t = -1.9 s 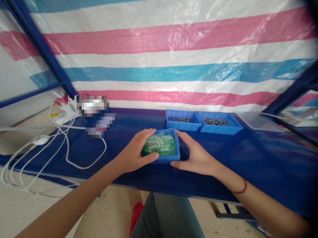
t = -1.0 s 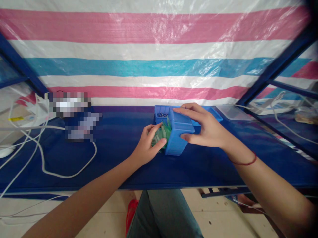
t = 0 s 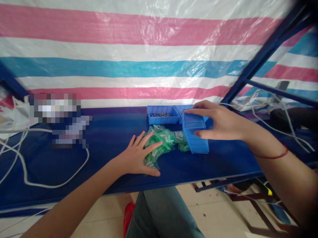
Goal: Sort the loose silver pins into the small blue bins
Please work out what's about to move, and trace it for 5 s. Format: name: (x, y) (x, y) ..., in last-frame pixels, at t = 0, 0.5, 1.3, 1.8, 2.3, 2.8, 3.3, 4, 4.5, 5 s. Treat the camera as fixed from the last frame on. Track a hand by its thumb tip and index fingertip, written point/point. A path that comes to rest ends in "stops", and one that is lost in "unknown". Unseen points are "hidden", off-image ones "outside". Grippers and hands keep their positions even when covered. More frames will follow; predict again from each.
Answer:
small blue plastic bin: (195, 131) (201, 105) (128, 115) (130, 115) (132, 115) (129, 115) stops
small blue plastic bin: (162, 114) (162, 114) (162, 114) (162, 114) (162, 114) (162, 114) (162, 114) (161, 113) (184, 110) (180, 128)
bunch of green plastic packets: (163, 143) (174, 141) (160, 142) (160, 142) (160, 142) (164, 140) (165, 133) (170, 134) (169, 135) (160, 137)
batch of loose silver pins: (161, 115) (161, 115) (161, 115) (161, 115) (161, 115) (161, 115) (161, 115) (159, 113) (165, 120) (174, 131)
left hand: (158, 177)/(162, 143) (190, 147)/(186, 119) (125, 123)/(130, 120) (128, 123)/(133, 120) (130, 123)/(137, 112) (166, 154)/(163, 132) (160, 142)/(159, 126) (161, 149)/(162, 134) (158, 145)/(158, 129) (156, 144)/(159, 129)
right hand: (194, 133)/(184, 112) (203, 117)/(204, 78) (175, 150)/(172, 130) (175, 151)/(172, 131) (175, 151)/(172, 130) (166, 147)/(163, 133) (176, 132)/(178, 122) (174, 117)/(170, 118) (204, 106)/(200, 102) (186, 132)/(187, 135)

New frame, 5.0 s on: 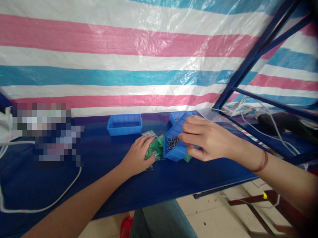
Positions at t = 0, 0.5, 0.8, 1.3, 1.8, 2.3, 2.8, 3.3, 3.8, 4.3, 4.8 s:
small blue plastic bin: (178, 139) (162, 137) (160, 136) (165, 136) (171, 138) (176, 135) (180, 134) (172, 108) (157, 114) (155, 118) (155, 120)
bunch of green plastic packets: (158, 149) (167, 140) stops
batch of loose silver pins: (172, 143) (156, 150) (154, 150) (154, 148) (158, 143) (160, 148) (162, 148) (165, 148) (164, 145) (165, 144) (165, 143)
left hand: (154, 156)/(156, 139) (158, 161)/(158, 141) (156, 159)/(159, 148) (161, 160)/(161, 146) (174, 183)/(167, 160) (187, 201)/(193, 193) (178, 179)/(177, 174) (177, 176)/(178, 159) (176, 175)/(177, 158) (180, 181)/(186, 168) (179, 181)/(186, 177)
right hand: (185, 144)/(186, 146) (161, 148)/(166, 149) (156, 148)/(164, 148) (161, 143)/(167, 143) (166, 144)/(172, 144) (171, 135)/(176, 137) (175, 119)/(183, 122) (179, 103)/(180, 104) (166, 117)/(164, 118) (166, 123)/(162, 121) (169, 124)/(162, 123)

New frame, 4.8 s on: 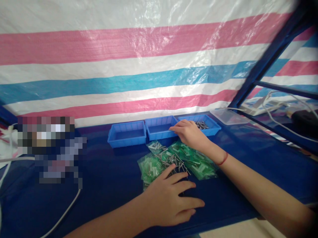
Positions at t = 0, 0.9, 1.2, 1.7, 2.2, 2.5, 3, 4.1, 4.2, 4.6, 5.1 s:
left hand: (196, 213)/(205, 206) (187, 191)/(180, 187) (181, 183)/(178, 183) (176, 200)/(169, 188) (172, 182)/(168, 188) (173, 183)/(170, 186) (173, 183)/(171, 187) (173, 185)/(171, 189) (171, 184)/(171, 188) (168, 187)/(170, 190) (166, 185)/(169, 189)
right hand: (177, 132)/(169, 130) (195, 197)/(189, 185) (190, 195)/(187, 184) (187, 182)/(186, 181) (184, 176)/(184, 178) (185, 178)/(182, 180) (186, 180)/(183, 182) (175, 160)/(179, 165) (176, 161)/(180, 166) (177, 164)/(183, 168) (176, 172)/(181, 173)

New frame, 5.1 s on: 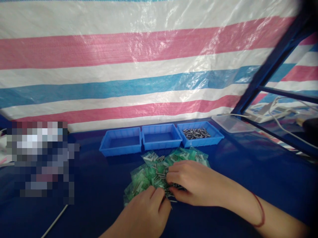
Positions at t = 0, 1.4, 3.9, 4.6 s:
small blue plastic bin: (199, 133) (199, 133) (174, 155) (166, 151)
batch of loose silver pins: (165, 182) (173, 192) stops
batch of loose silver pins: (197, 134) (197, 133) (165, 171) (158, 164)
left hand: (161, 204)/(165, 209) (173, 210)/(171, 174) (170, 208)/(154, 155) (150, 183)/(163, 165)
right hand: (173, 189)/(178, 190) (207, 128)/(213, 131) (164, 138)/(169, 126) (157, 135)/(163, 122)

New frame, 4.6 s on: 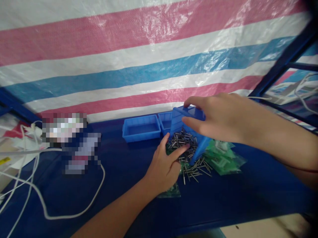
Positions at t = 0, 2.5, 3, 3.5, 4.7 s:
small blue plastic bin: (191, 134) (202, 121) (217, 115) hidden (221, 113)
batch of loose silver pins: (183, 145) (187, 159) (187, 159) (187, 159) (186, 156)
left hand: (175, 162)/(187, 147) (180, 161)/(186, 147) (183, 161)/(186, 151) (178, 153)/(180, 141) (180, 153)/(182, 144)
right hand: (185, 118)/(187, 106) (192, 111)/(196, 99) (203, 110)/(213, 88) unknown

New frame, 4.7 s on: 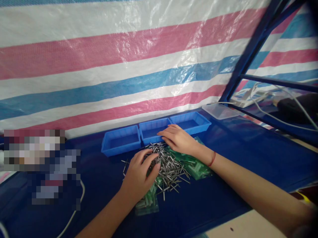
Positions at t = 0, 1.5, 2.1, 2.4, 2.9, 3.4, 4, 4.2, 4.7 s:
bunch of green plastic packets: (184, 164) (184, 164) (183, 162) (184, 163) (189, 170) (189, 170) (189, 170) (189, 170) (191, 166)
batch of loose silver pins: (164, 167) (160, 166) (166, 167) (167, 167) (168, 170) (167, 173) (169, 172) stops
left hand: (157, 165)/(159, 155) (135, 149)/(129, 140) (173, 194)/(168, 161) (169, 185)/(166, 161) (167, 177)/(161, 158) (163, 171)/(157, 153) (156, 170)/(157, 153) (158, 170)/(157, 153) (163, 171)/(158, 154)
right hand: (164, 139)/(157, 137) (178, 134)/(176, 125) (189, 174)/(173, 147) (185, 158)/(174, 149) (172, 141)/(167, 140) (169, 177)/(163, 159) (178, 158)/(177, 160) (181, 155)/(178, 157) (196, 173)/(180, 146)

